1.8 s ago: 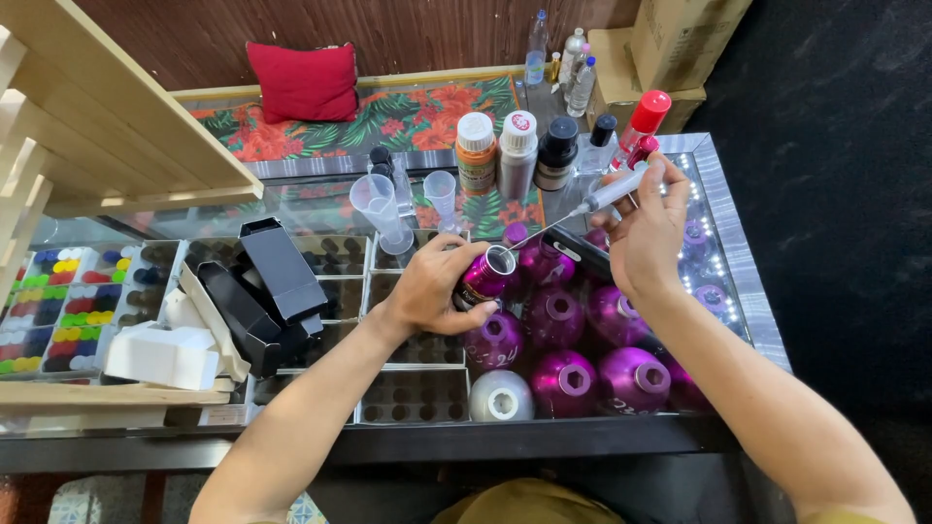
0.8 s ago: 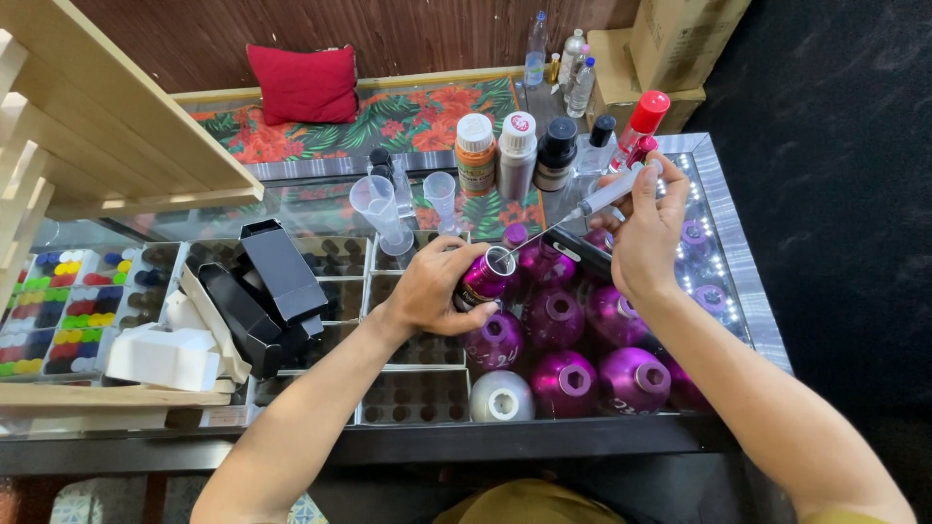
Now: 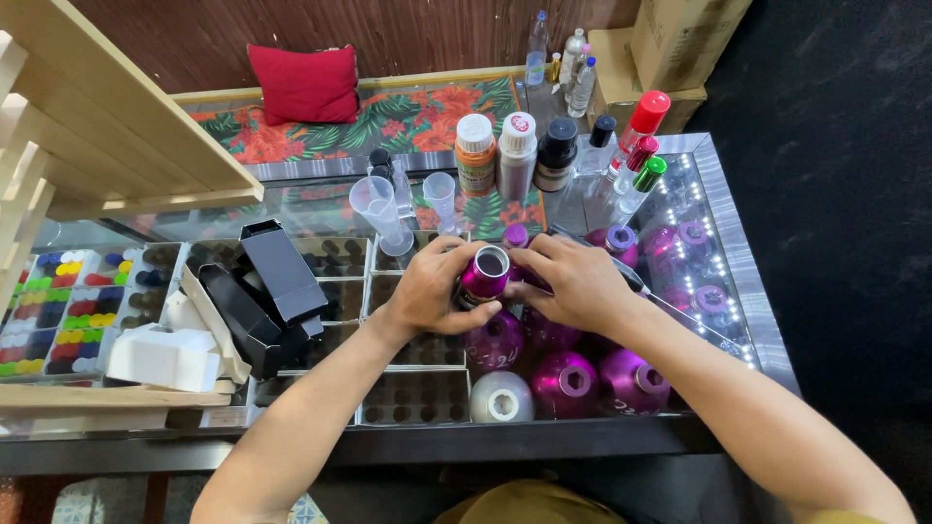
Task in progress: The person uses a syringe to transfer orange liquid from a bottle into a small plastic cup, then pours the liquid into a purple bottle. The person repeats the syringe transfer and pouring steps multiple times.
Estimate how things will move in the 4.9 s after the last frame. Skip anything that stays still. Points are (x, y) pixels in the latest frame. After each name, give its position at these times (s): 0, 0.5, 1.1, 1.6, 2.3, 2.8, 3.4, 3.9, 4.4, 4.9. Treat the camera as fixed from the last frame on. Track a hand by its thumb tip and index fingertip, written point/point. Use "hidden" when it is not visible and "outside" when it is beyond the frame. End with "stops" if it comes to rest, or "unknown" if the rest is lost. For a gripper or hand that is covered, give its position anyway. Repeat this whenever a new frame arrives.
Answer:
small purple metal bottle: (482, 278) (485, 271) (491, 271) (499, 283) (499, 288) stops
purple screw cap: (515, 234) (534, 247) (559, 265) (505, 263) (505, 269) stops
plastic syringe with needle: (564, 266) (538, 306) (535, 333) stops
left hand: (499, 307)/(491, 249) (504, 295)/(488, 237) (517, 299)/(494, 239) (521, 311)/(513, 246) (520, 308)/(514, 252) stops
right hand: (507, 289)/(513, 259) (524, 265)/(516, 252) (534, 250)/(527, 222) (512, 278)/(507, 254) (520, 281)/(517, 266) (521, 280)/(508, 273) (516, 290)/(520, 258) (527, 278)/(507, 261) (518, 281)/(518, 245) (521, 281)/(520, 235)

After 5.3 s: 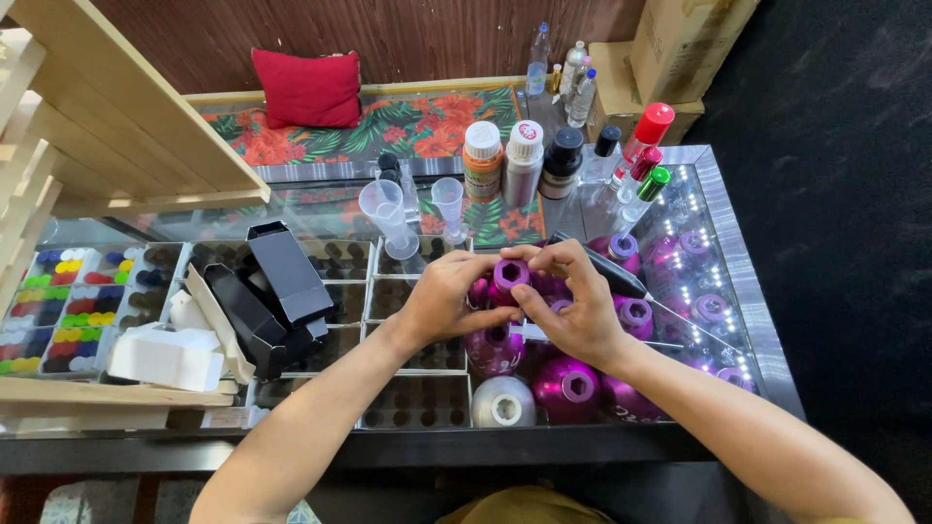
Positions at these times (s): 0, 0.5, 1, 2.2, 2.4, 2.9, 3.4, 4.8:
small purple metal bottle: (505, 291) (517, 276) (524, 253) (440, 166) stops
purple screw cap: (510, 274) (522, 260) (528, 235) (435, 141) stops
small clear plastic measuring cup: (450, 207) (450, 207) (450, 207) (450, 207) (450, 207) (460, 230) (516, 208) (532, 193)
large clear plastic measuring cup: (389, 215) (389, 215) (389, 215) (389, 215) (389, 215) (389, 215) (389, 215) (499, 243)
left hand: (519, 312)/(508, 263) (499, 284)/(485, 257) (472, 278)/(460, 244) (461, 283)/(449, 253) (461, 283)/(448, 255) (468, 294)/(468, 263) (443, 273)/(428, 260) (499, 270)/(474, 244)
right hand: (515, 286)/(529, 261) (513, 276)/(524, 253) (528, 257)/(541, 239) (474, 238)/(449, 207) (474, 233)/(447, 197) (469, 257)/(460, 226) (519, 234)/(524, 214) (494, 264)/(504, 247)

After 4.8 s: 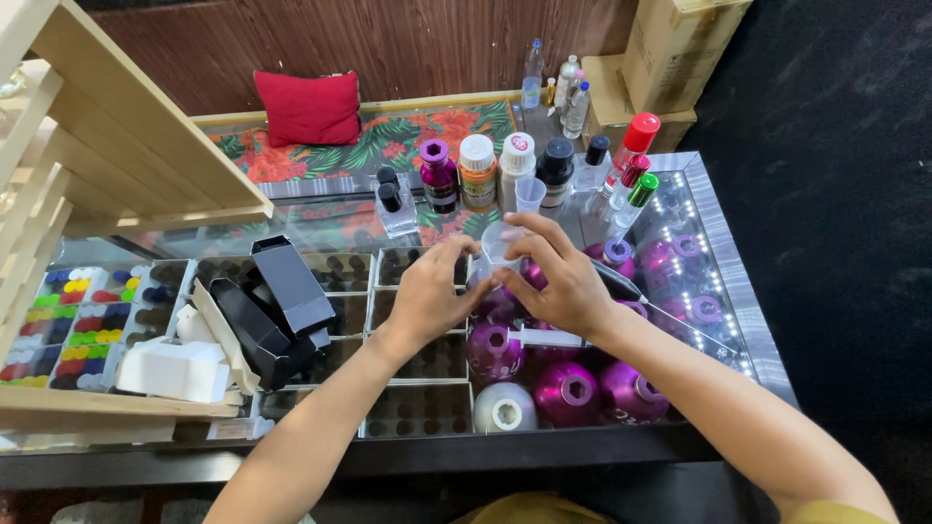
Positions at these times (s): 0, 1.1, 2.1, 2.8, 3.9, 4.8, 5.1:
large clear plastic measuring cup: (498, 250) (460, 242) (475, 248) (482, 253) (486, 257) stops
left hand: (499, 278)/(474, 253) (487, 258)/(462, 222) (491, 266)/(473, 215) (494, 270)/(482, 232) (495, 273)/(486, 235) stops
right hand: (493, 272)/(503, 255) (514, 260)/(544, 255) (548, 216)/(550, 189) (550, 216)/(545, 190) stops

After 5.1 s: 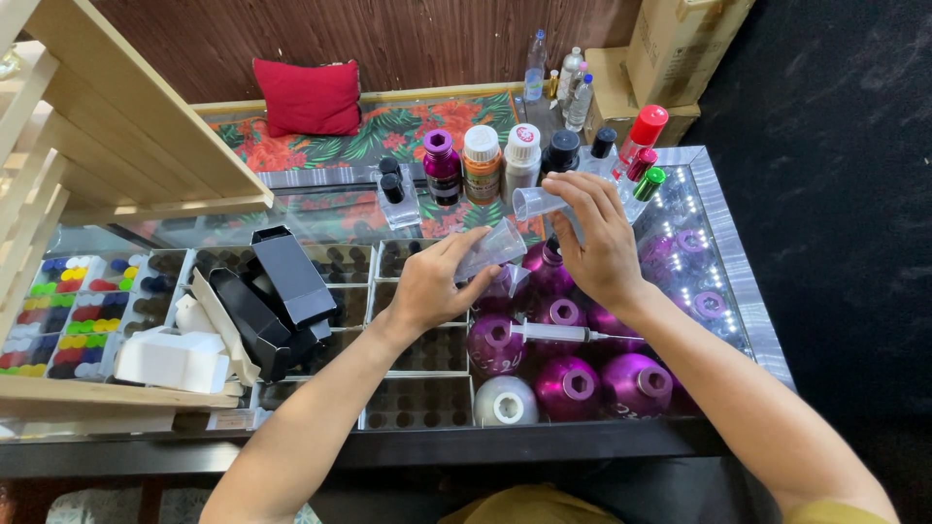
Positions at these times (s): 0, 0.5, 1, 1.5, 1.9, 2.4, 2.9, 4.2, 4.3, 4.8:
small clear plastic measuring cup: (540, 202) (540, 202) (541, 202) (541, 202) (540, 202) (540, 203) (539, 203) (515, 231) stops
right hand: (552, 209)/(545, 183) (553, 208)/(546, 180) (554, 208)/(547, 180) (553, 207)/(547, 181) (553, 208)/(546, 180) (554, 208)/(546, 181) (553, 209)/(546, 182) (542, 232)/(511, 219) stops

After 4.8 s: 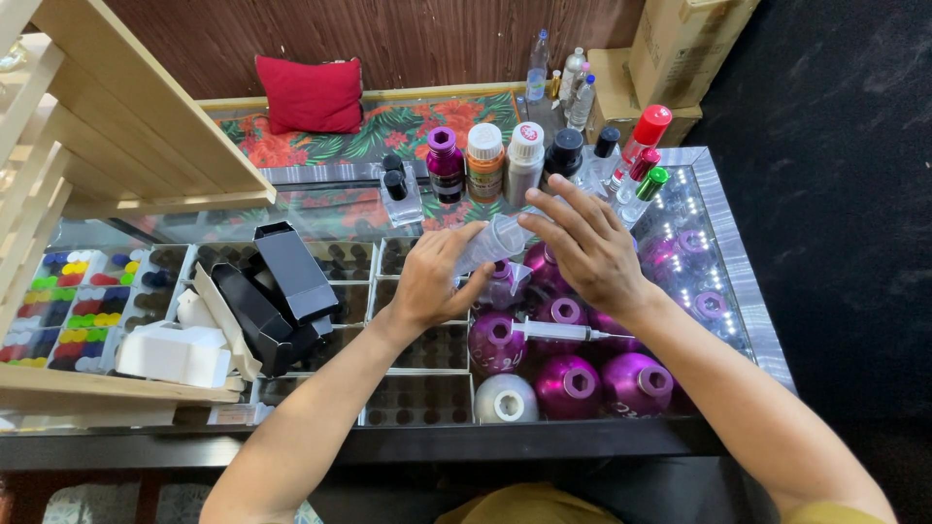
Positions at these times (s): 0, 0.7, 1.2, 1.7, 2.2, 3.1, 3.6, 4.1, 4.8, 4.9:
small clear plastic measuring cup: (520, 229) (540, 200) (535, 204) (522, 196) (520, 197) (521, 195) (484, 207) (466, 216) (456, 212) (456, 209)
large clear plastic measuring cup: (488, 246) (476, 233) (477, 234) (477, 233) (477, 232) (445, 204) (425, 188) stops
orange bottle with label: (485, 172) (485, 172) (485, 172) (485, 172) (485, 172) (485, 172) (485, 172) (485, 172) (488, 205) (496, 213)
white screw cap: (485, 138) (485, 138) (485, 138) (485, 138) (485, 138) (485, 138) (485, 138) (485, 138) (500, 191) (506, 199)
left hand: (494, 263)/(487, 224) (488, 261)/(470, 204) (490, 266)/(475, 235) (486, 267)/(471, 243) (487, 268)/(471, 240) (473, 263)/(463, 251) (465, 259)/(459, 244) (474, 268)/(468, 257) (473, 266)/(463, 251) (473, 266)/(463, 246)
right hand: (543, 227)/(518, 215) (532, 217)/(550, 185) (528, 248)/(534, 236) (525, 255)/(521, 232) (562, 252)/(570, 237) (517, 249)/(518, 227) (492, 261)/(490, 243) (494, 191)/(479, 139) (489, 211)/(502, 186) (494, 218)/(507, 188)

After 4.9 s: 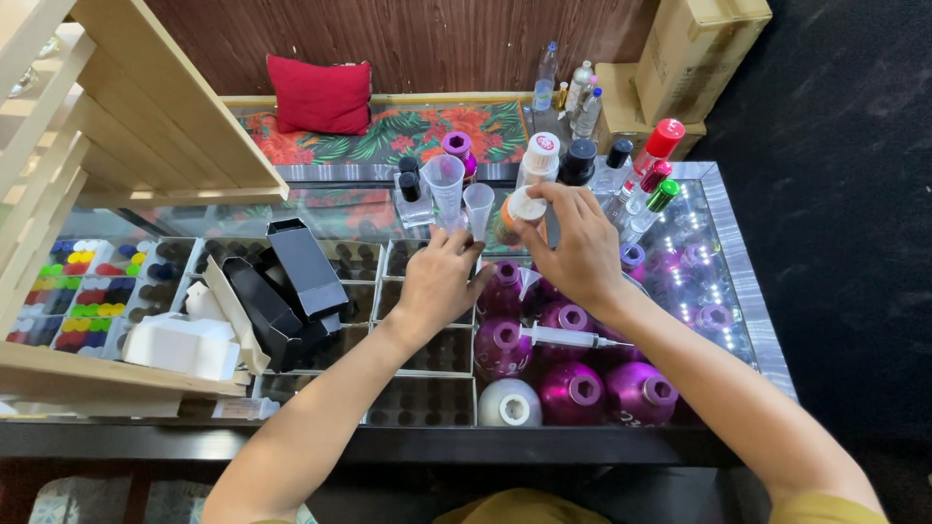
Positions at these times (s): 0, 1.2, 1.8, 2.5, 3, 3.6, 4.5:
orange bottle with label: (518, 217) (507, 266) stops
white screw cap: (527, 204) (515, 245) (515, 247) (515, 248) (515, 244) (517, 246) (559, 230)
left hand: (491, 268)/(482, 249) (531, 292)/(517, 238) stops
right hand: (517, 221)/(532, 193) (502, 263)/(516, 226) (510, 268)/(519, 206) (538, 255)/(535, 198) (528, 259)/(538, 203) (529, 261)/(537, 199) (562, 244)/(555, 203)

